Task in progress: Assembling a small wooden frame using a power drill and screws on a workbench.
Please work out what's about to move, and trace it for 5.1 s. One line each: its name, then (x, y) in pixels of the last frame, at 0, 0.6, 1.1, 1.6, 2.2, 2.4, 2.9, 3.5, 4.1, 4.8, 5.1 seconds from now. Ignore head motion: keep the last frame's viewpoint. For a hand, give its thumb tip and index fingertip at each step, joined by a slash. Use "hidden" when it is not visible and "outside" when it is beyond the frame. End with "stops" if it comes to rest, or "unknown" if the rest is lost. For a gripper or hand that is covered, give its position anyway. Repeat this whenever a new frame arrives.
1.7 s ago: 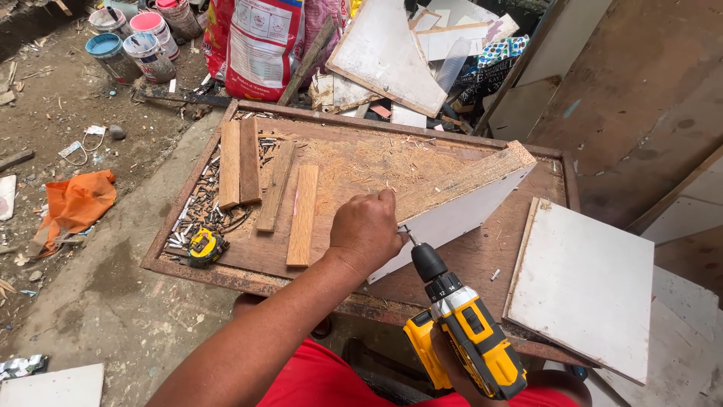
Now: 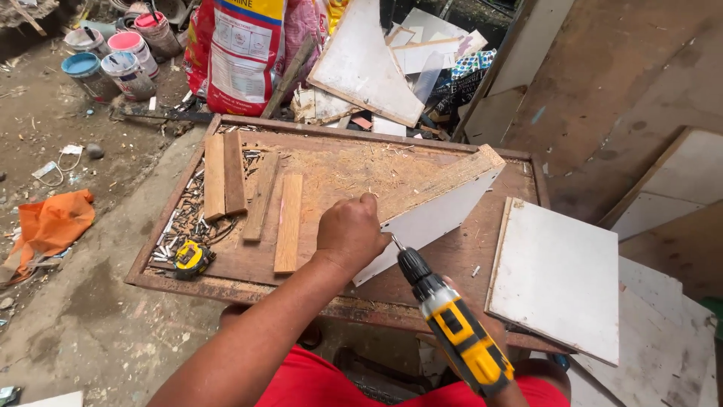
yellow and black cordless drill: (455, 326) (517, 280) (506, 293) (475, 312) (463, 315) (463, 317) (444, 329) (469, 342) (507, 293) (518, 277) (524, 279)
wooden frame with white panel: (429, 211) (427, 213) (431, 208) (431, 207) (432, 205) (433, 205) (435, 205) (430, 207) (427, 215) (431, 213) (396, 165)
left hand: (387, 237)/(369, 221) (379, 239)/(375, 205) (378, 242)/(374, 207) (379, 239)/(368, 198) (381, 241)/(371, 204) (383, 242)/(371, 207) (382, 244)/(370, 210) (377, 240)/(368, 204) (382, 239)/(371, 205) (405, 231)/(394, 206) (360, 217)/(341, 197)
right hand: (462, 391)/(476, 353) (519, 312)/(526, 277) (476, 298)/(468, 286) (431, 318)/(429, 311) (423, 325)/(427, 330) (423, 322)/(425, 336) (419, 334)/(422, 315) (435, 350)/(456, 332) (494, 318)/(500, 304) (521, 300)/(531, 267) (426, 277)/(426, 269)

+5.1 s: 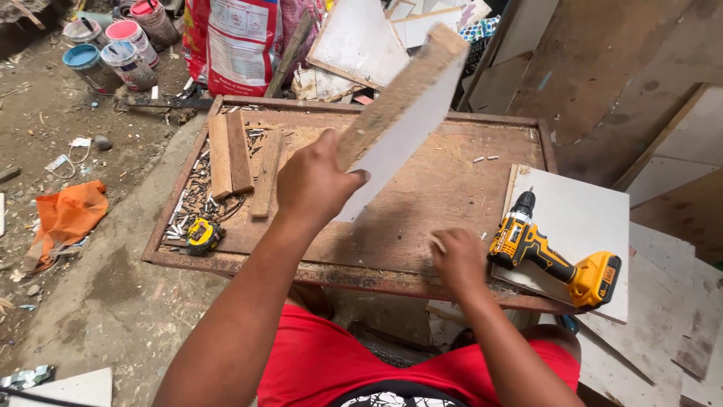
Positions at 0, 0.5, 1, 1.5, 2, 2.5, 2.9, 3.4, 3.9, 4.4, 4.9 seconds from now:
wooden frame with white panel: (395, 122) (321, 184) (379, 220) (392, 221) (426, 164) (410, 239) (395, 230) (393, 238) (399, 224) (425, 94) (389, 119)
left hand: (361, 177)/(342, 159) (294, 235)/(278, 221) (335, 263)/(327, 240) (346, 264)/(342, 243) (424, 251)/(409, 224) (351, 227)/(341, 222) (351, 239)/(342, 234) (344, 250)/(333, 240) (352, 239)/(342, 242) (370, 240)/(346, 214) (369, 240)/(349, 220)
right hand: (432, 244)/(432, 236) (411, 251)/(402, 250) (431, 236)/(430, 225) (447, 234)/(443, 225) (416, 223)/(425, 215) (475, 259)/(476, 248) (438, 245)/(452, 236) (436, 252)/(454, 241) (438, 238)/(448, 222) (461, 75)/(440, 36) (417, 138)/(394, 119)

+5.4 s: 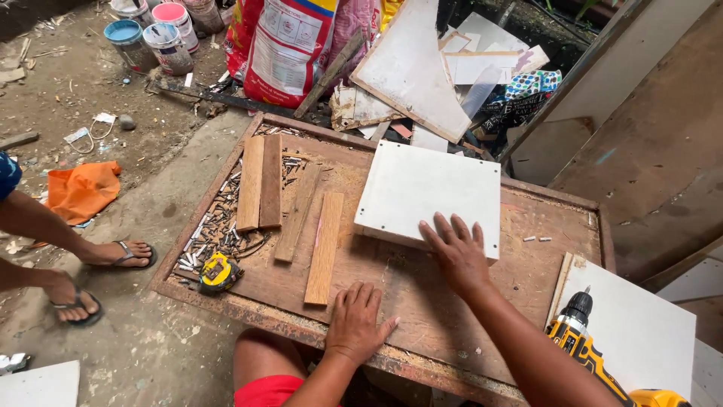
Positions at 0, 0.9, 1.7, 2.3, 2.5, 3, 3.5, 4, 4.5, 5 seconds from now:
light wooden strip: (250, 182) (250, 182) (270, 162) (298, 200) (315, 225) (465, 326) (474, 325) (480, 318) (473, 316) (475, 305)
dark brown wooden strip: (271, 181) (271, 181) (282, 164) (297, 208) (304, 228) (442, 328) (453, 322) (458, 317) (447, 319) (452, 305)
grey-brown wooden strip: (297, 213) (297, 213) (297, 213) (317, 219) (326, 221) (482, 322) (486, 329) (491, 322) (484, 322) (487, 309)
orange-tan wooden strip: (324, 248) (324, 248) (324, 248) (324, 248) (324, 248) (324, 248) (324, 248) (324, 248) (327, 239) (425, 300)
left hand: (397, 318)/(377, 288) (390, 311)/(376, 290) (278, 196)/(252, 183) (305, 235)/(287, 221) (329, 255)/(322, 234) (455, 373)/(452, 320) (451, 370)/(444, 328) (459, 368)/(446, 329) (347, 261)/(314, 241) (403, 335)/(413, 292)
right hand: (433, 254)/(422, 224) (469, 253)/(484, 247) (430, 333)/(440, 314) (433, 333)/(439, 318) (433, 331)/(438, 312) (440, 355)/(431, 302) (439, 350)/(438, 317) (436, 349)/(437, 327) (431, 346)/(432, 312) (436, 333)/(440, 307)

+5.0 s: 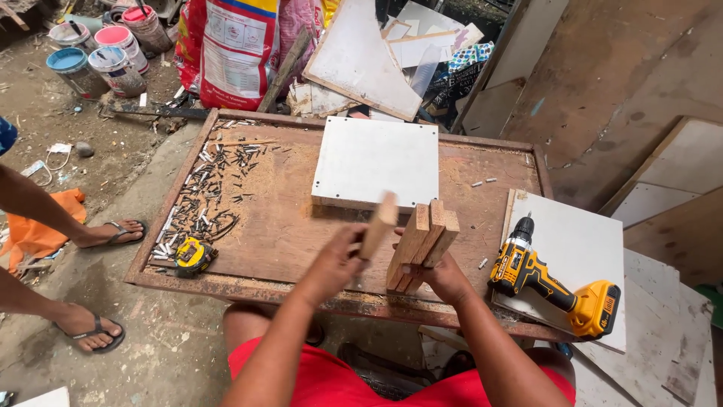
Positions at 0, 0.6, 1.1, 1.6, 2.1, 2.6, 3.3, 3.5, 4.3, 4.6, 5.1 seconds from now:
light wooden strip: (429, 235) (422, 247) (420, 245) (415, 247) (407, 224) (403, 205) (466, 223) (456, 197) stops
dark brown wooden strip: (411, 241) (407, 247) (405, 241) (400, 256) (397, 239) (372, 241) (344, 244) (331, 248) (364, 243) (375, 241) (375, 244)
grey-brown wooden strip: (443, 240) (435, 250) (432, 248) (434, 239) (430, 235) (414, 258) (498, 186) (491, 182) (493, 188) stops
orange-tan wooden strip: (378, 228) (393, 244) (387, 239) (387, 263) (386, 247) (387, 272) (337, 262) (326, 264) (380, 257) (372, 259) (371, 261)
left hand: (365, 264)/(369, 227) (382, 278)/(384, 246) (423, 281)/(396, 177) (433, 252)/(418, 186) (423, 190)/(390, 150) (423, 206)/(399, 166) (293, 221)/(291, 218) (271, 231)/(275, 234) (345, 250)/(313, 232) (376, 284)/(351, 258) (381, 290)/(362, 266)
right hand: (400, 267)/(401, 245) (391, 279)/(393, 259) (395, 280)/(395, 260) (397, 273)/(399, 254) (399, 244)/(424, 214) (396, 251)/(411, 244) (479, 199)/(488, 194) (464, 161)/(515, 155) (392, 299)/(401, 262) stops

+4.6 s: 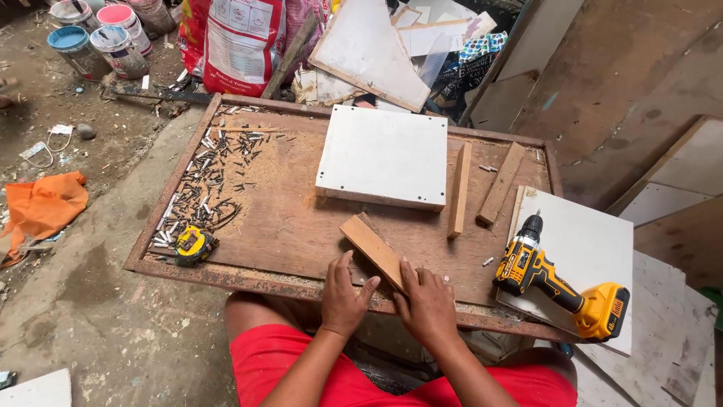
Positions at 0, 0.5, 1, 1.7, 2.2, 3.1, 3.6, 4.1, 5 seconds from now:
wooden frame with white panel: (383, 157) (383, 157) (383, 157) (383, 157) (383, 157) (383, 157) (377, 150) (278, 129) (279, 144)
light wooden strip: (460, 190) (460, 190) (460, 190) (460, 190) (460, 190) (340, 231) (318, 230) (320, 226) (361, 228)
grey-brown wooden strip: (502, 183) (502, 183) (502, 183) (502, 183) (502, 183) (502, 183) (502, 183) (502, 183) (441, 224)
orange-tan wooden strip: (375, 253) (374, 256) (374, 255) (340, 256) (266, 212) stops
left hand: (378, 279)/(354, 252) (384, 285)/(364, 260) (384, 287)/(367, 263) (332, 275)/(340, 250) (277, 236)/(277, 196) (361, 266)/(352, 260) (343, 267)/(338, 266) (342, 262)/(339, 260) (368, 243)/(357, 241)
right hand: (395, 295)/(404, 261) (397, 296)/(403, 263) (396, 295)/(403, 263) (382, 278)/(388, 240) (439, 231)/(469, 216) (432, 239)/(440, 227) (422, 177)/(445, 186) (335, 156)/(338, 147) (435, 250)/(441, 230)

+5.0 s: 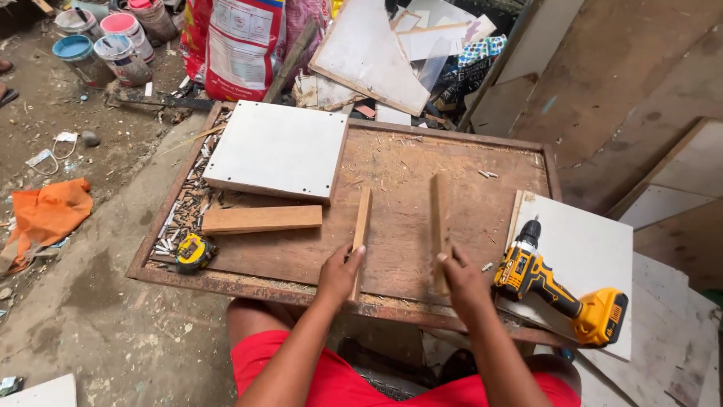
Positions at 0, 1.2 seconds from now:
grey-brown wooden strip: (439, 232) (442, 249)
left hand: (367, 250)/(357, 247) (371, 285)/(353, 258)
right hand: (433, 258)/(440, 237) (437, 286)/(450, 268)

